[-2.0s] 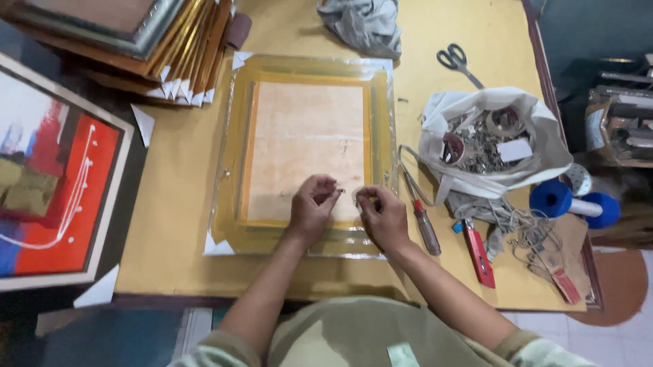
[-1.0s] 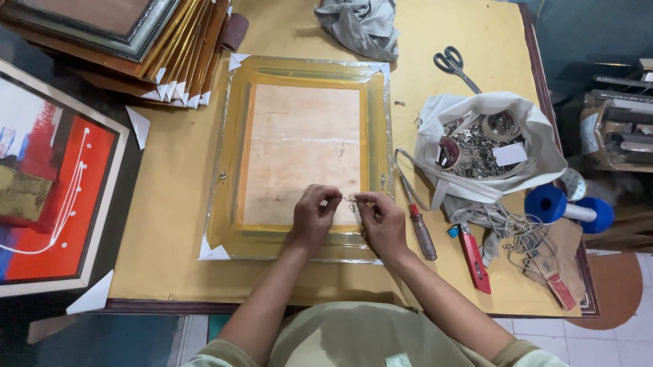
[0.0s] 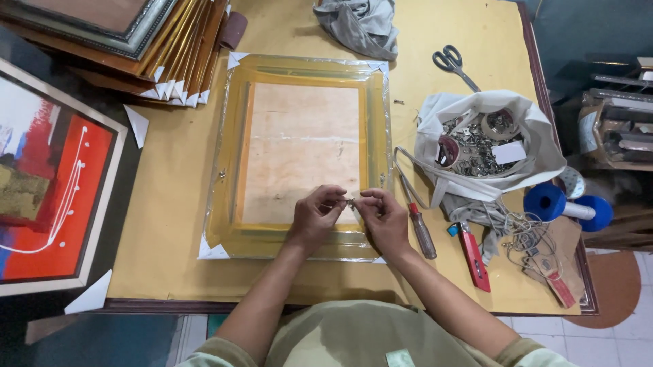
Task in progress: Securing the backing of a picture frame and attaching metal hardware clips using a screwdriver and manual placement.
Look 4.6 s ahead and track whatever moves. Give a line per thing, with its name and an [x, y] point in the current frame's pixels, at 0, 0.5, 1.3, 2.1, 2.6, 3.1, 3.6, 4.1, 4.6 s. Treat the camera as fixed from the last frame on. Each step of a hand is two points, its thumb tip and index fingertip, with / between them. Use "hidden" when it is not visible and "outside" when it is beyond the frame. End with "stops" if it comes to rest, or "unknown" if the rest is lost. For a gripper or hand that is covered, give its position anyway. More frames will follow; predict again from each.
right hand: [357, 204]/[363, 194] [356, 203]/[362, 193] [353, 204]/[353, 204] [349, 212]/[354, 213] [355, 196]/[361, 190] [351, 198]/[353, 189] stops

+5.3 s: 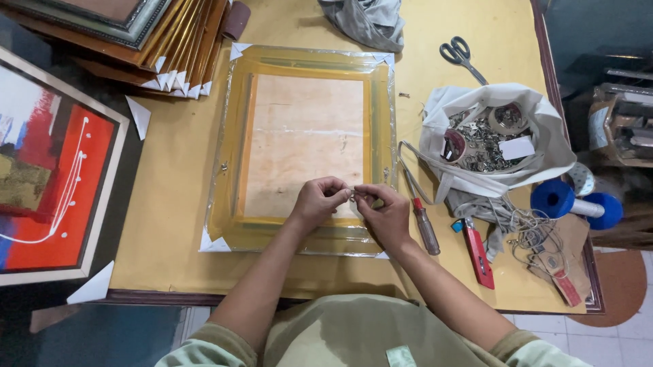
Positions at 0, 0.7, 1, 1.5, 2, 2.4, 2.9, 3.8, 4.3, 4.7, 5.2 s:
small metal hanger clip: [352, 192] [353, 190] [353, 189] [353, 190] [352, 191] [352, 192] [350, 193] [348, 186] [343, 184] [343, 186] [336, 182]
small metal D-ring: [353, 199] [353, 199] [353, 199] [353, 199] [353, 199] [353, 199] [353, 199] [353, 199] [347, 186] [344, 185] [340, 184]
left hand: [349, 193]/[348, 193] [348, 193]/[347, 192] [349, 192]/[347, 192] [349, 192]/[348, 192] [349, 192]/[349, 191] [348, 192]/[349, 191] [348, 196]/[349, 195] [345, 188]/[345, 187] [339, 186]/[338, 183] [340, 189]/[342, 186] [329, 182]/[329, 183]
right hand: [357, 197]/[355, 187] [358, 194]/[359, 186] [358, 194]/[356, 185] [359, 190]/[359, 183] [357, 196]/[357, 187] [357, 197]/[357, 187] [354, 200]/[351, 193] [369, 187]/[366, 180] [349, 186]/[351, 180] [348, 188]/[349, 189] [346, 185]/[343, 181]

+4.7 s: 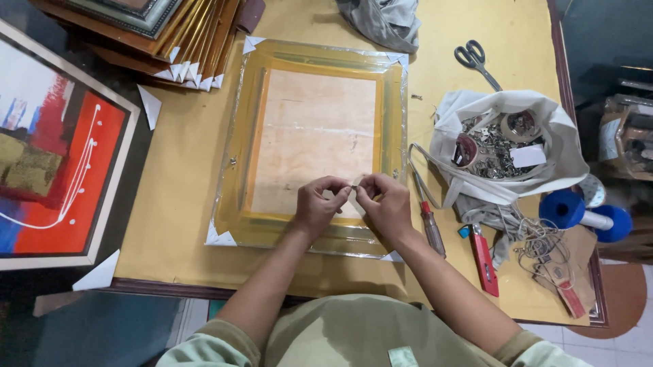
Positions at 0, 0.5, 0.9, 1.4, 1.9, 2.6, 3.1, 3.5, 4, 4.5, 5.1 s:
small metal D-ring: [354, 186] [350, 184] [354, 191] [360, 199] stops
left hand: [350, 189]/[352, 186] [339, 181]/[339, 182] [339, 182]/[339, 181] [339, 180]/[339, 180] [343, 184]/[343, 183] [345, 184]/[345, 183] [350, 186]/[348, 182] [351, 183]/[349, 180] [349, 180]/[348, 177] [352, 183]/[352, 181] [351, 183]/[351, 183]
right hand: [358, 189]/[359, 189] [356, 186]/[353, 181] [354, 189]/[355, 190] [359, 181]/[360, 178] [354, 189]/[357, 177] [356, 182]/[355, 175] [359, 184]/[358, 177] [359, 185]/[358, 179] [361, 184]/[360, 177] [364, 185]/[364, 177] [359, 185]/[358, 177]

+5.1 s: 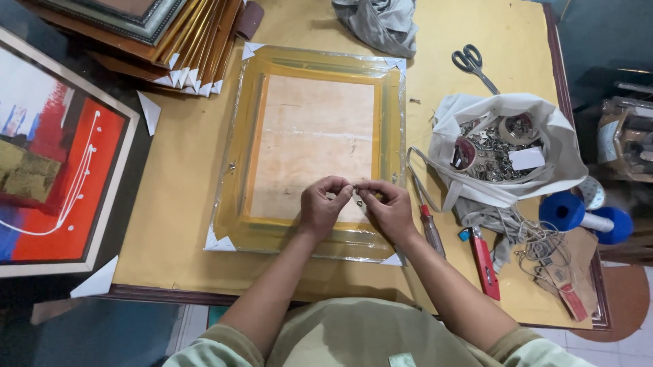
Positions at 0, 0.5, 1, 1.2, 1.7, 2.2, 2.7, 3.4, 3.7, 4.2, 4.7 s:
right hand: [359, 189]/[358, 182] [359, 192]/[360, 184] [359, 193]/[360, 185] [357, 193]/[360, 185] [356, 193]/[360, 186] [355, 193]/[358, 189] [353, 195]/[353, 193] [355, 192]/[357, 189] [351, 193]/[352, 189] [357, 193]/[357, 188] [443, 182]/[445, 173]

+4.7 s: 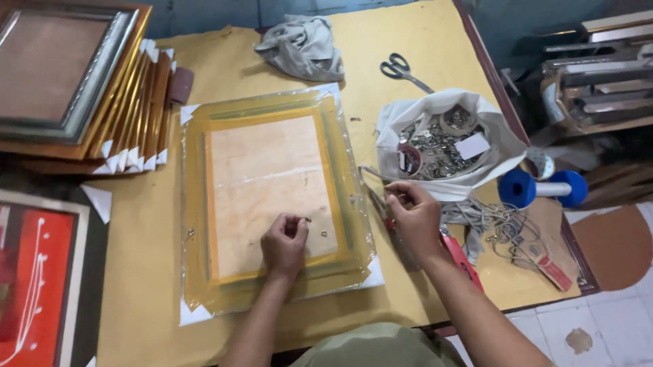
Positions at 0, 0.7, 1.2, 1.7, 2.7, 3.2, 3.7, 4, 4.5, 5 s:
right hand: [391, 196]/[390, 186] [468, 145]/[462, 137] [443, 166]/[440, 158] [453, 155]/[438, 149] [437, 147]/[441, 147] [437, 143]/[444, 140] [460, 151]/[451, 152] [469, 133]/[455, 131] [470, 145]/[456, 142] [458, 169]/[437, 165]

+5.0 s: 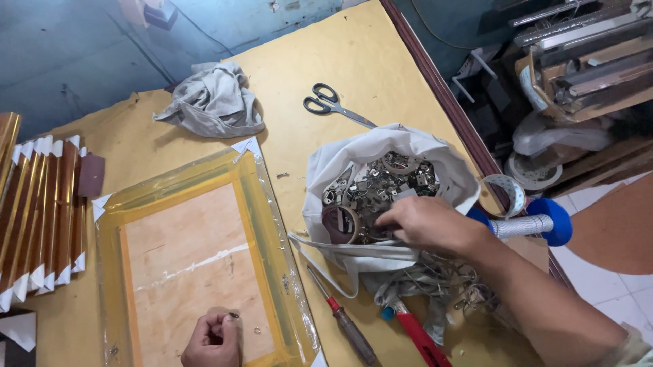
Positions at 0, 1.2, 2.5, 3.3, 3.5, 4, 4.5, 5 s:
small metal hanger clip: [234, 314] [235, 314] [235, 315] [234, 314] [235, 314] [237, 318] [242, 328] [239, 323]
small white card: [406, 196] [396, 223] [370, 204] stops
left hand: [226, 317]/[230, 321] [227, 317]/[232, 321] [226, 318]/[231, 322] [228, 316]/[232, 319] [227, 316]/[231, 318] [230, 322]/[234, 323] [234, 331]/[236, 331] [232, 325]/[237, 322]
right hand: [397, 231]/[376, 224] [418, 224]/[415, 227] [420, 217]/[417, 195] [409, 212]/[409, 206] [407, 214]/[412, 210] [408, 216]/[410, 209] [402, 228]/[401, 218] [232, 323]/[232, 309]

